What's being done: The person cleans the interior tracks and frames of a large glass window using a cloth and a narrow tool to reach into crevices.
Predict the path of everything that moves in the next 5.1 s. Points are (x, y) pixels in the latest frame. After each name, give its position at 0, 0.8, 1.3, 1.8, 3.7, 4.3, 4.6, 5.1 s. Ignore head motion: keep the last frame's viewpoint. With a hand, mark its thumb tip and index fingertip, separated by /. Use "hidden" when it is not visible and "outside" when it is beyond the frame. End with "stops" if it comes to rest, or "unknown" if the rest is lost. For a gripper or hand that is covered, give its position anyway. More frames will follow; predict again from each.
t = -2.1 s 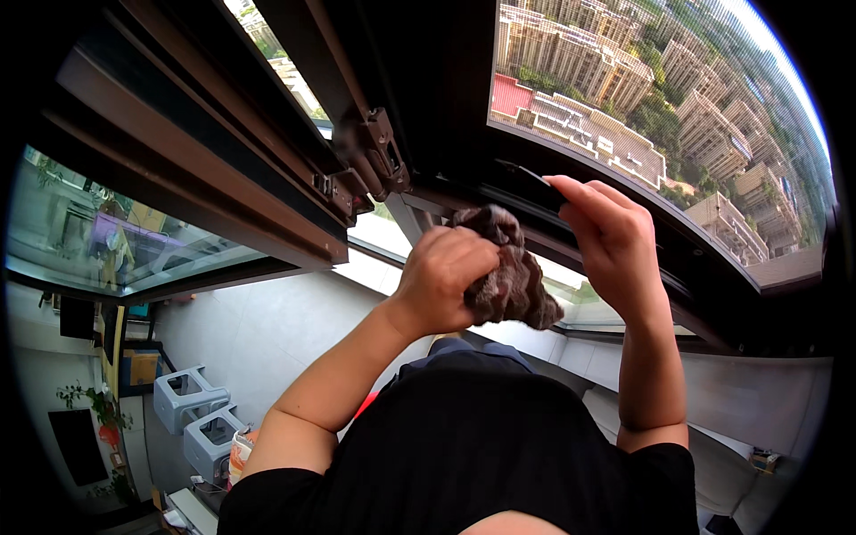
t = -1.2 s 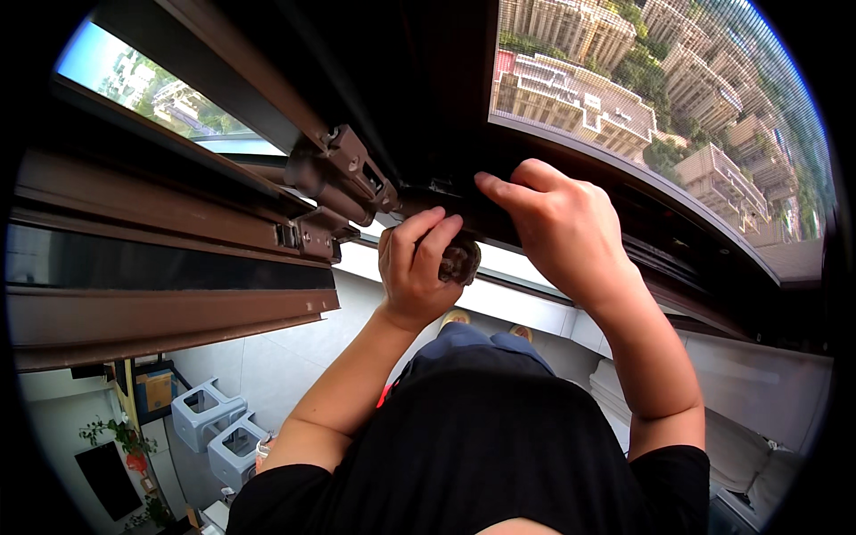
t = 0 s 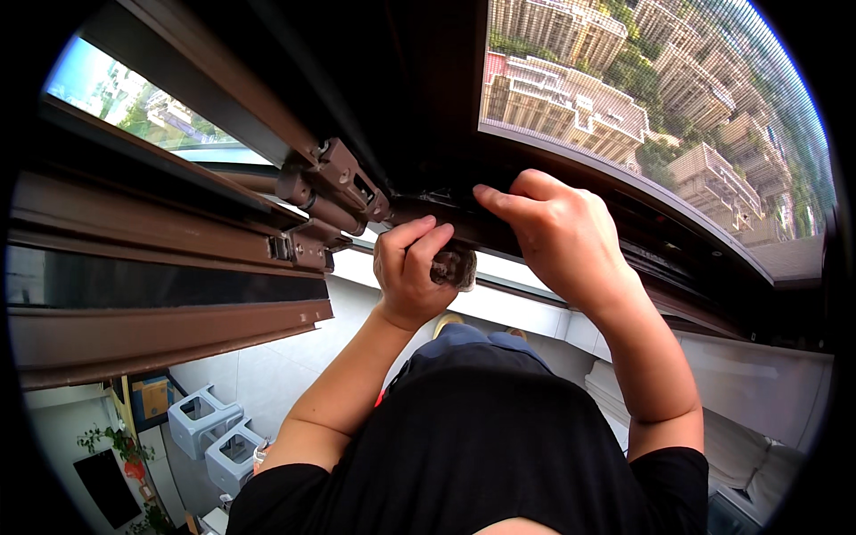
brown striped cloth: (455, 266) (453, 266) (455, 263) (445, 267) (432, 243) (538, 259) (317, 188) (376, 209)
narrow black crevice tool: (461, 194) (454, 193) (460, 197) (490, 192) (403, 224) (618, 253) (539, 212) (408, 160)
left hand: (457, 249)/(444, 228) (459, 247)/(448, 226) (455, 247)/(446, 226) (451, 262)/(437, 229) (430, 255)/(424, 229) (521, 296)/(517, 253) (432, 320)/(319, 196) (412, 298)/(368, 231)
right hand: (519, 216)/(488, 198) (510, 215)/(479, 193) (513, 215)/(483, 197) (524, 225)/(510, 196) (460, 243)/(459, 208) (580, 264)/(578, 217) (396, 137)/(365, 46) (393, 189)/(383, 154)

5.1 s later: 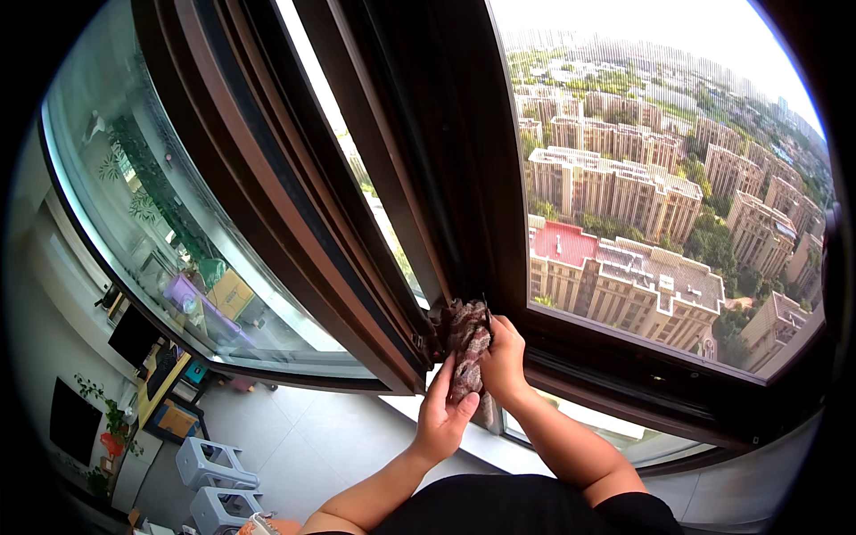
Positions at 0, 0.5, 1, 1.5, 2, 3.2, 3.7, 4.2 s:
brown striped cloth: (464, 345) (425, 187) (321, 104) (399, 279) (464, 321) (714, 418) (697, 415) (661, 388)
narrow black crevice tool: (488, 322) (457, 35) outside (356, 131) (431, 284) hidden (719, 396) (700, 392)
left hand: (472, 396)/(457, 356) (425, 410)/(408, 374) (387, 401)/(385, 385) (379, 392)/(375, 380) (400, 402)/(404, 390) (538, 383)/(549, 378) (580, 370)/(586, 360) (646, 428)/(664, 373)
right hand: (476, 337)/(475, 316) (430, 84)/(420, 54) outside (395, 286)/(370, 242) (470, 271)/(452, 233) (740, 400)/(764, 383) (706, 406)/(723, 405) (655, 405)/(680, 373)

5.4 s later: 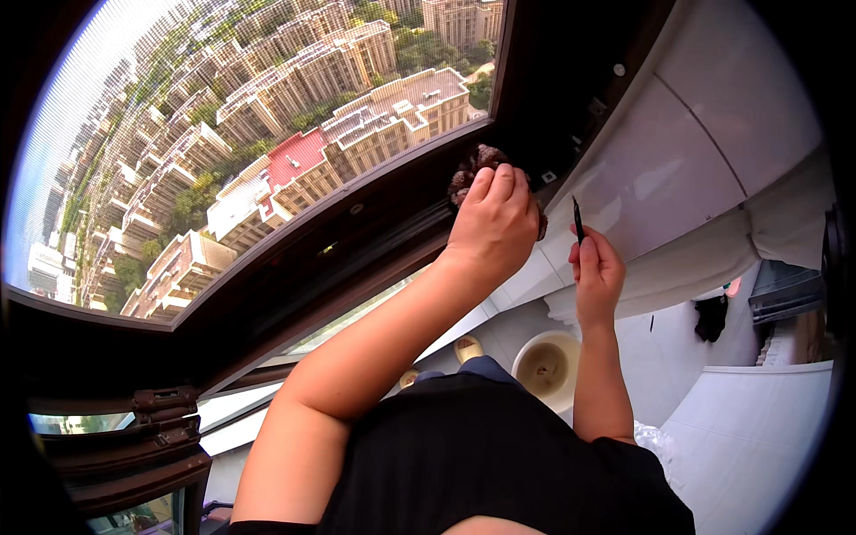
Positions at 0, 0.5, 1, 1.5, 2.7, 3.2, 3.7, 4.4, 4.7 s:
brown striped cloth: (477, 174) (456, 190) (304, 300) (251, 345) (257, 427) (248, 422) (252, 430) (58, 410) (87, 401)
narrow black crevice tool: (578, 223) (568, 215) (490, 226) (469, 232) (377, 313) (300, 381) (244, 396) hidden (87, 402)
brown-framed glass window sash: (120, 495) (120, 495) (120, 495) (120, 495) (122, 520) hidden hidden hidden hidden
left hand: (521, 218)/(521, 190) (482, 236)/(478, 219) (320, 319)/(317, 313) (256, 350)/(248, 343) (222, 465)/(210, 449) (201, 430)/(193, 405) (230, 431)/(237, 399) (200, 511)/(199, 471) (193, 534)/(172, 504)
right hand: (587, 239)/(575, 230) (573, 216)/(558, 207) (493, 219)/(474, 211) (473, 228)/(450, 223) (385, 319)/(369, 317) (306, 380)/(295, 379) (257, 439)/(230, 402) unknown

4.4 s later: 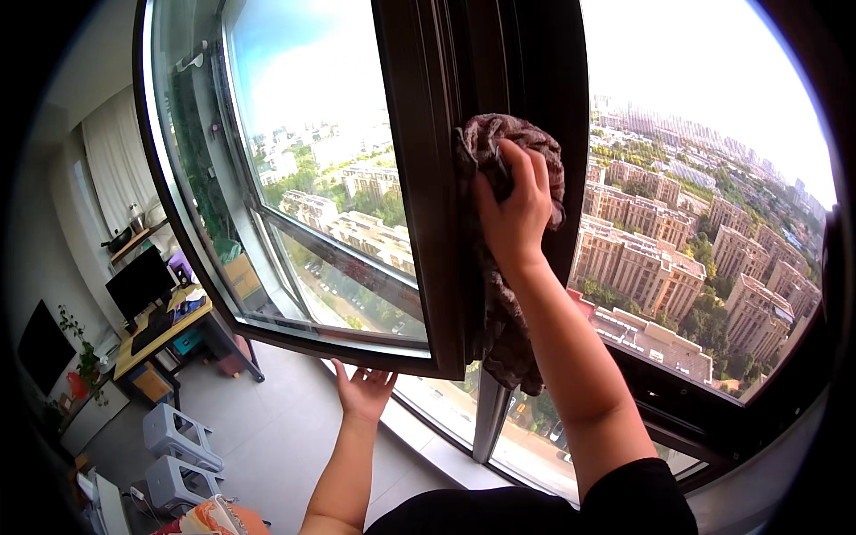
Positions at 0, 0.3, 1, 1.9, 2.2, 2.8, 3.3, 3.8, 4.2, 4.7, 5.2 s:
brown striped cloth: (506, 227) (493, 255) (463, 266) (543, 433) (524, 464) outside outside hidden hidden hidden hidden
narrow black crevice tool: (504, 169) (492, 255) (553, 221) (646, 373) (661, 413) outside hidden hidden hidden hidden hidden
brown-framed glass window sash: (294, 174) (301, 168) (299, 145) (248, 152) (189, 165) (185, 150) hidden hidden hidden hidden hidden
left hand: (331, 360)/(369, 356) (280, 342)/(308, 322) (287, 345)/(306, 328) (168, 427)/(162, 412) (175, 439)/(191, 432) (220, 517)/(223, 485) outside outside outside outside/(718, 529) unknown
right hand: (487, 173)/(504, 146) (491, 255)/(486, 228) (504, 200)/(508, 168) (587, 366)/(584, 337) (600, 401)/(592, 366) outside/(626, 515) outside unknown

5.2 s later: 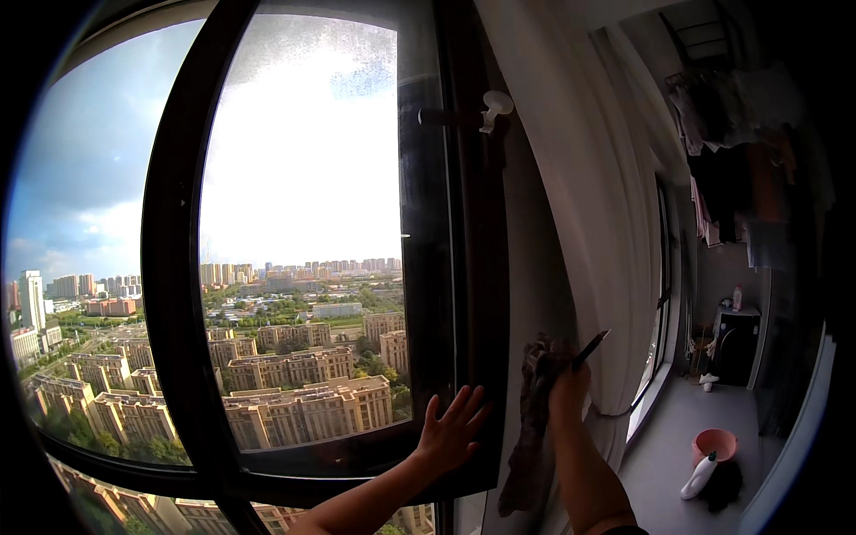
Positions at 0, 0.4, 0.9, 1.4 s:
brown striped cloth: (534, 408) (502, 388) (447, 336) (432, 292)
narrow black crevice tool: (588, 350) (545, 304) (460, 235) (397, 141)
brown-framed glass window sash: (334, 247) (328, 252) (313, 266) (303, 253)
left hand: (479, 447)/(488, 405) (471, 429)/(479, 389) (448, 397)/(455, 370) (431, 388)/(447, 379)
right hand: (560, 346)/(545, 344) (522, 304)/(517, 311) (447, 244)/(453, 236) (408, 165)/(406, 138)

